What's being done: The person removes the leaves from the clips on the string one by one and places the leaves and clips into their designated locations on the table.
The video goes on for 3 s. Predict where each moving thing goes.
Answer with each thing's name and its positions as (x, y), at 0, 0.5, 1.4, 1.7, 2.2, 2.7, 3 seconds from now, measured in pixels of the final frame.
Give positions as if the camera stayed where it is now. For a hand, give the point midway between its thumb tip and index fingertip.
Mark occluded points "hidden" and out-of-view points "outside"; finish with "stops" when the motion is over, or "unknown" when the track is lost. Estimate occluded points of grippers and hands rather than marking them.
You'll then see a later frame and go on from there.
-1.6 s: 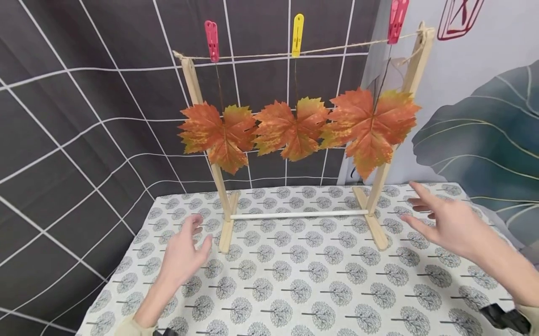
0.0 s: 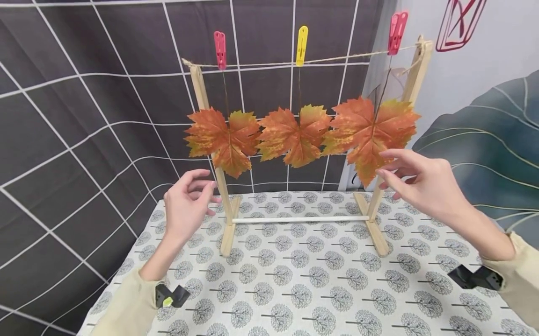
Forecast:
left hand: (215, 178) (217, 159) (222, 131) (222, 121) (223, 109) (224, 102) (225, 100)
right hand: (385, 169) (371, 157) (338, 139) (323, 134) (312, 123) (296, 105) (284, 93)

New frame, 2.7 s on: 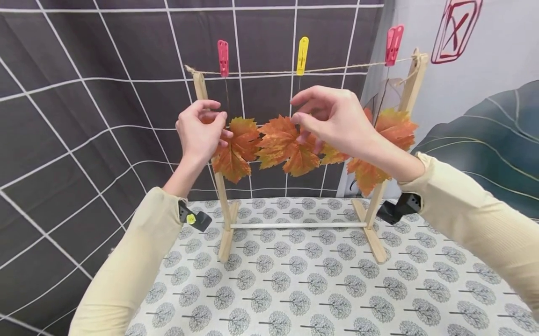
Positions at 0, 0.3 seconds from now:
right hand: (296, 112) (285, 100)

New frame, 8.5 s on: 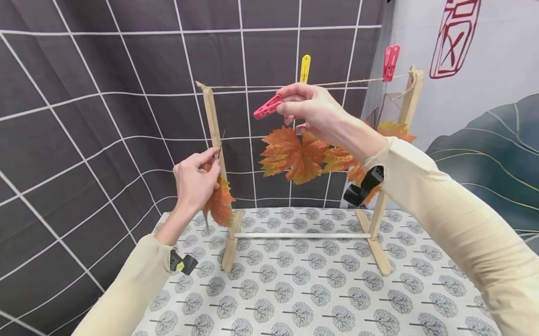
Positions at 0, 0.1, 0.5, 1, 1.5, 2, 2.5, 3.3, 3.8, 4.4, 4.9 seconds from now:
orange maple leaf: (219, 199) (219, 201) (218, 210) (215, 225) (213, 240) (211, 252) (207, 263) (208, 277) (205, 285) (202, 294) (201, 301)
pink clothespin: (268, 107) (269, 109) (276, 121) (295, 134) (314, 151) (333, 172) (343, 190) (366, 222) (370, 234) (373, 250) (373, 260)
left hand: (221, 153) (220, 156) (220, 165) (220, 179) (223, 195) (226, 208) (226, 219) (230, 233) (232, 242) (231, 251) (233, 258)
right hand: (280, 102) (281, 104) (292, 117) (309, 132) (328, 151) (347, 171) (358, 191) (380, 223) (384, 236) (387, 253) (387, 262)

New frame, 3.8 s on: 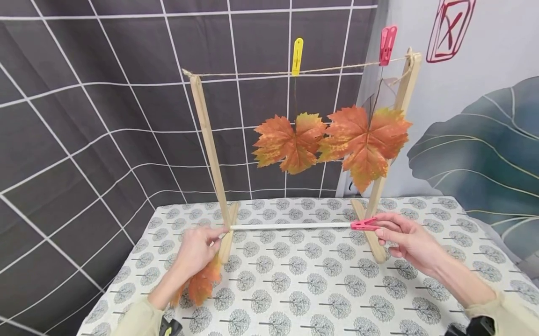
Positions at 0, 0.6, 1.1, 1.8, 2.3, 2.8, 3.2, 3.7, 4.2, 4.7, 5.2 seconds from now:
orange maple leaf: (200, 281) (195, 292) (188, 301) (187, 297) (190, 296) (191, 295) (189, 297) (190, 297) (199, 306) stops
pink clothespin: (365, 225) (369, 240) (369, 250) (370, 261) (370, 269) (370, 271) stops
left hand: (227, 236) (226, 246) (229, 252) (231, 262) (234, 266) (236, 270) (236, 273) (236, 273) (236, 264) (245, 244) (253, 216)
right hand: (379, 227) (383, 242) (383, 251) (382, 263) (380, 267) (380, 271) (382, 271) (382, 271) (381, 269) (376, 246) (364, 220)

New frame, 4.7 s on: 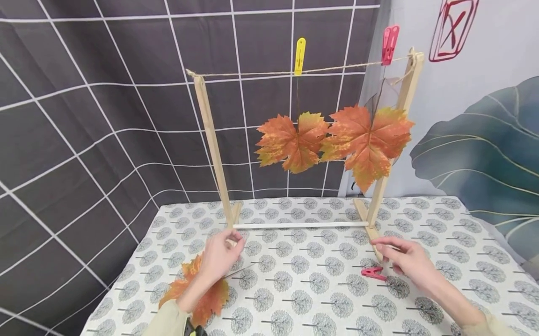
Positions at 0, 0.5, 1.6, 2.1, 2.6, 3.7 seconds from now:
left hand: (247, 242) (256, 214) (265, 169) (271, 152) (275, 139) (285, 118)
right hand: (378, 246) (366, 219) (348, 188) (349, 175) (345, 157) (336, 116)

